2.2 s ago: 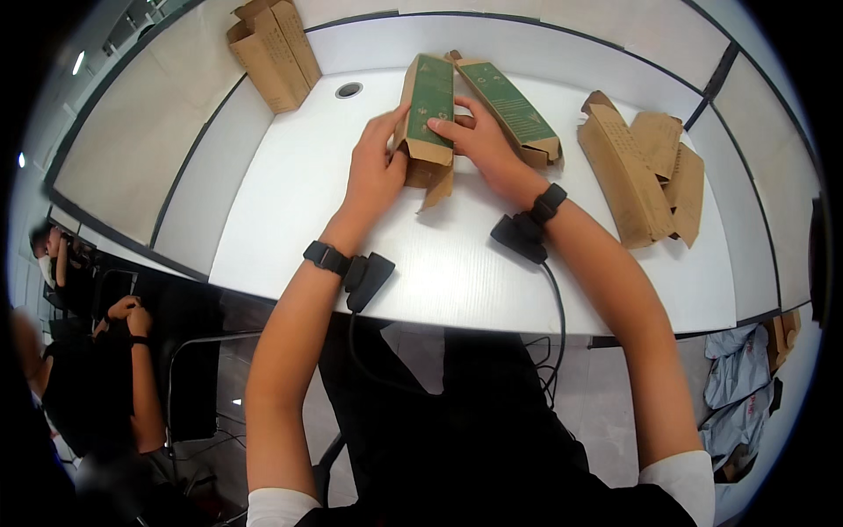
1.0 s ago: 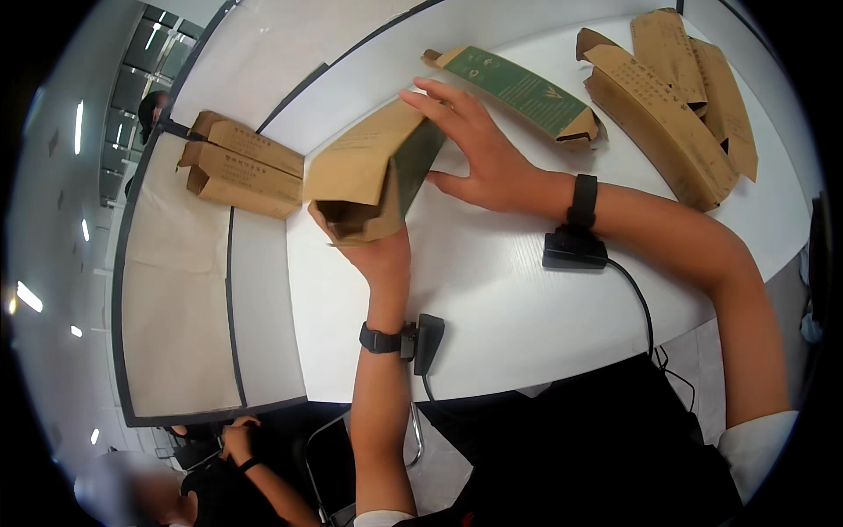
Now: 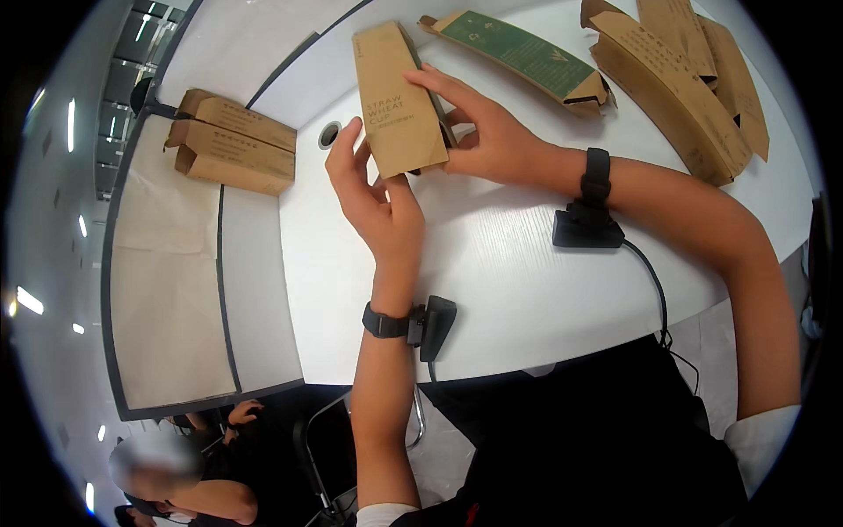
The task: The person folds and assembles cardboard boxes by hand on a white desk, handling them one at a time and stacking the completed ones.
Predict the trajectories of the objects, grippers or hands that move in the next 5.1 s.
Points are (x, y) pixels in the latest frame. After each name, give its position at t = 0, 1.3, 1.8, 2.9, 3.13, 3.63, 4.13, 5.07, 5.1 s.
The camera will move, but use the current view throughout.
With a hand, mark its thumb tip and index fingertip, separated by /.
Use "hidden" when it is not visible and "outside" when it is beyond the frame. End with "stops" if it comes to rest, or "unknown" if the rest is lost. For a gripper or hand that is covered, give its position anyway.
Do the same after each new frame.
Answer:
green and brown cardboard box: (399, 100) (406, 106) (402, 102) (413, 126) (413, 124) (355, 109) (369, 119) (304, 117) (294, 123)
left hand: (386, 159)/(359, 120) (413, 160)/(399, 140) (406, 152)/(404, 157) (438, 158)/(383, 108) (436, 158)/(385, 113) (414, 148)/(357, 136) (403, 149)/(350, 130) (361, 154)/(301, 156) (346, 158)/(288, 166)
right hand: (435, 162)/(408, 73) (437, 133)/(415, 68) (432, 148)/(410, 74) (435, 166)/(403, 76) (433, 163)/(406, 73) (428, 149)/(407, 104) (430, 151)/(421, 112) (444, 162)/(408, 139) (443, 163)/(407, 138)

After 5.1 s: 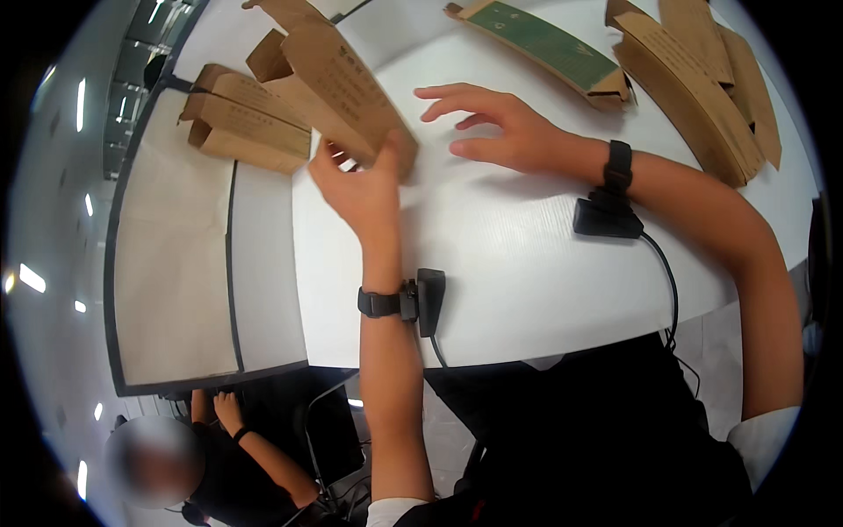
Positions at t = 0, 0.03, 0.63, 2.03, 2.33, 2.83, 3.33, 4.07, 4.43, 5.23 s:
green and brown cardboard box: (336, 90) (325, 96) (246, 166) (249, 204) stops
green and brown cardboard box: (543, 49) (543, 49) (543, 49) (505, 83) (435, 93) (421, 95) (416, 99) (398, 107) (416, 101) (408, 102)
left hand: (384, 136)/(323, 134) (369, 139)/(309, 143) (293, 174)/(294, 194) (396, 148)/(383, 153) (480, 161)/(417, 94) (433, 151)/(412, 97) (440, 144)/(419, 113) (420, 141)/(404, 119) (427, 147)/(407, 110) (419, 142)/(413, 125)
right hand: (468, 148)/(434, 123) (467, 149)/(433, 122) (469, 154)/(444, 138) (507, 81)/(532, 43) (463, 81)/(469, 35) (469, 131)/(444, 73) (486, 128)/(438, 70) (465, 102)/(452, 93) (469, 100)/(477, 93) (482, 114)/(432, 73)

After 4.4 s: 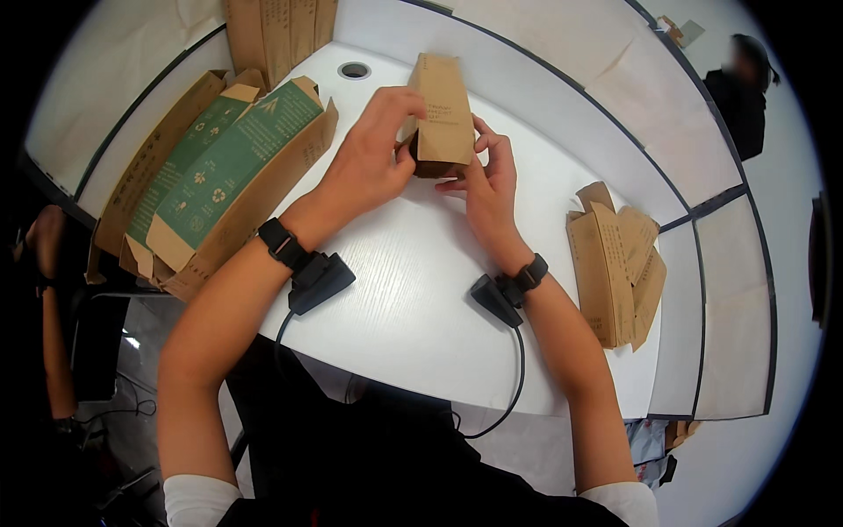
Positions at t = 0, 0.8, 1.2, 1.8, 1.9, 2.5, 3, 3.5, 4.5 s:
left hand: (404, 148)/(427, 112) (399, 139)/(413, 125) (390, 139)/(412, 133) (407, 144)/(419, 134) (407, 143)/(419, 138) (412, 137)/(409, 132) (427, 154)/(423, 149) (425, 147)/(418, 150) (432, 152)/(424, 147)
right hand: (463, 148)/(471, 148) (460, 165)/(462, 108) (465, 167)/(464, 107) (467, 148)/(482, 106) (465, 149)/(481, 107) (442, 169)/(466, 111) (457, 154)/(485, 107) (456, 152)/(477, 109) (463, 148)/(483, 109)

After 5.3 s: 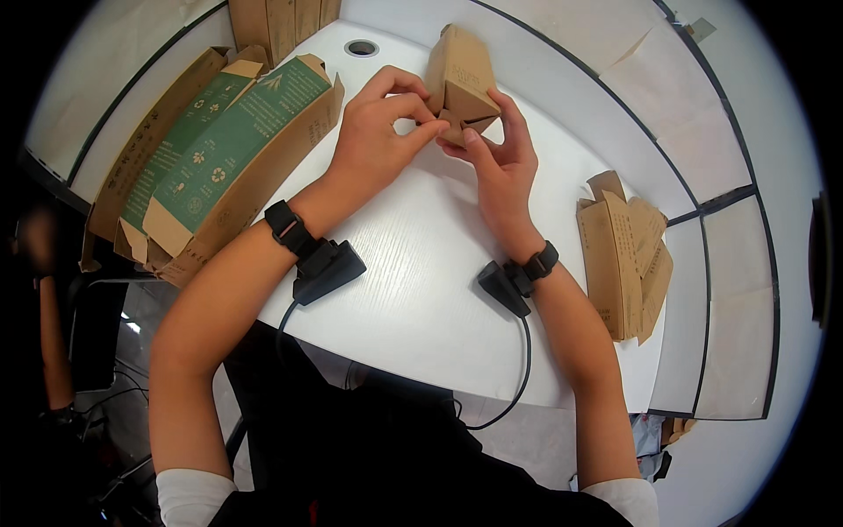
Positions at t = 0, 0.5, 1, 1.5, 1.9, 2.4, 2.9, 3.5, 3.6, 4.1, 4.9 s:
green and brown cardboard box: (462, 84) (452, 81) (448, 87) (466, 67) (500, 64) (501, 86) (488, 91) (472, 96) (494, 80) (613, 67) (376, 139)
green and brown cardboard box: (142, 140) (142, 140) (142, 140) (142, 140) (142, 140) (108, 171) (128, 157) (181, 179) (199, 180) (471, 206) (515, 146)
green and brown cardboard box: (184, 129) (184, 129) (184, 129) (184, 129) (184, 129) (154, 143) (197, 136) (252, 148) (275, 145) (509, 216) (551, 184)
flattened green and brown cardboard box: (240, 158) (240, 158) (240, 158) (240, 158) (240, 158) (241, 173) (257, 221) (317, 238) (335, 240) (554, 251) (571, 268)
left hand: (439, 128)/(428, 125) (432, 126)/(443, 63) (421, 133)/(455, 73) (450, 139)/(426, 75) (438, 149)/(428, 100) (243, 169)/(202, 68) (216, 192)/(180, 104) (270, 188)/(226, 137) (295, 183)/(249, 134) (452, 104)/(457, 100) (314, 158)/(310, 110)
right hand: (466, 135)/(488, 88) (461, 142)/(482, 90) (468, 135)/(488, 88) (465, 154)/(473, 86) (481, 126)/(500, 96) (469, 130)/(488, 99) (457, 144)/(474, 102) (460, 151)/(462, 113) (480, 141)/(476, 99) (570, 109)/(561, 68) (364, 239)/(369, 145)

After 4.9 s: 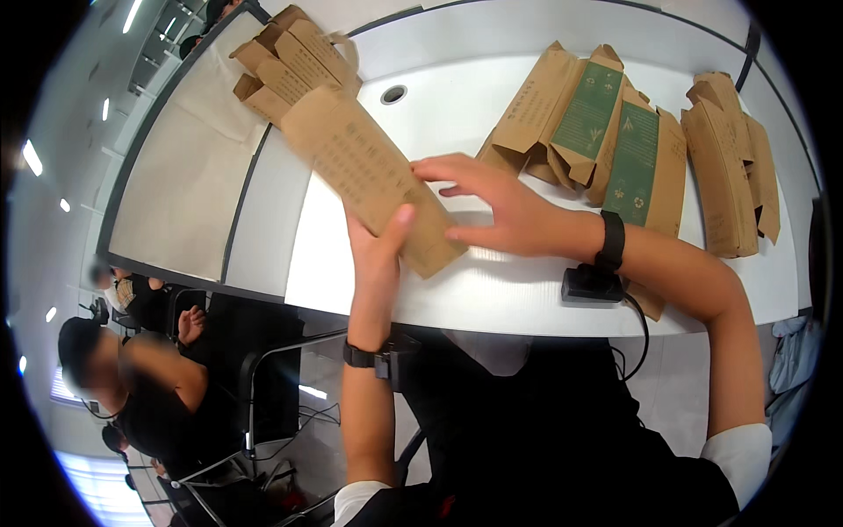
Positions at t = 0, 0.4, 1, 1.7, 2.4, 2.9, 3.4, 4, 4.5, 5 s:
green and brown cardboard box: (369, 178) (283, 171) (286, 126) (297, 123) stops
green and brown cardboard box: (531, 105) (531, 105) (531, 105) (520, 103) (470, 97) (506, 65) (460, 102) (483, 87) (482, 92) (488, 87)
left hand: (385, 197)/(375, 166) (308, 184)/(270, 199) (324, 143)/(292, 162) (469, 128)/(453, 112) (425, 125)/(414, 87) (448, 135)/(428, 91) (420, 131)/(393, 93) (446, 127)/(447, 97) (445, 132)/(465, 110) (485, 138)/(475, 114)
right hand: (453, 235)/(419, 169) (469, 224)/(438, 180) (467, 230)/(439, 195) (597, 116)/(597, 90) (509, 65)/(484, 127) (506, 98)/(514, 48) (495, 139)/(481, 73) (503, 134)/(503, 65) (514, 121)/(488, 73) (504, 111)/(494, 67)

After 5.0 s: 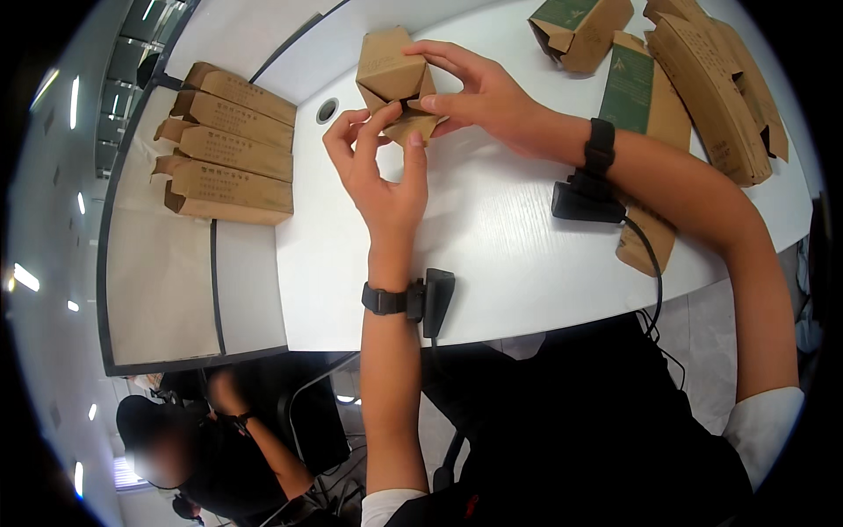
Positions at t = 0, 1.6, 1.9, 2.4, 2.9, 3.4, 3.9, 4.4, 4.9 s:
green and brown cardboard box: (396, 82) (376, 80) (405, 69) (271, 214) (224, 224) (231, 223) stops
green and brown cardboard box: (580, 28) (580, 28) (580, 28) (580, 28) (580, 28) (580, 28) (580, 28) (580, 28) (458, 46)
flattened green and brown cardboard box: (641, 126) (641, 126) (641, 126) (641, 126) (641, 126) (641, 126) (656, 114) (662, 61) (710, 85)
left hand: (419, 135)/(398, 113) (327, 135)/(355, 116) (384, 121)/(384, 110) (316, 224)/(266, 239) (256, 223)/(231, 244) (358, 178)/(338, 199) (435, 105)/(418, 109) (430, 110)/(417, 112) (433, 86)/(408, 85)
right hand: (427, 100)/(403, 54) (432, 109)/(424, 62) (431, 95)/(435, 52) (431, 172)/(401, 93) (425, 184)/(395, 112) (445, 170)/(410, 123) (666, 209)/(659, 153) (652, 74)/(613, 3) (486, 49)/(432, 8)

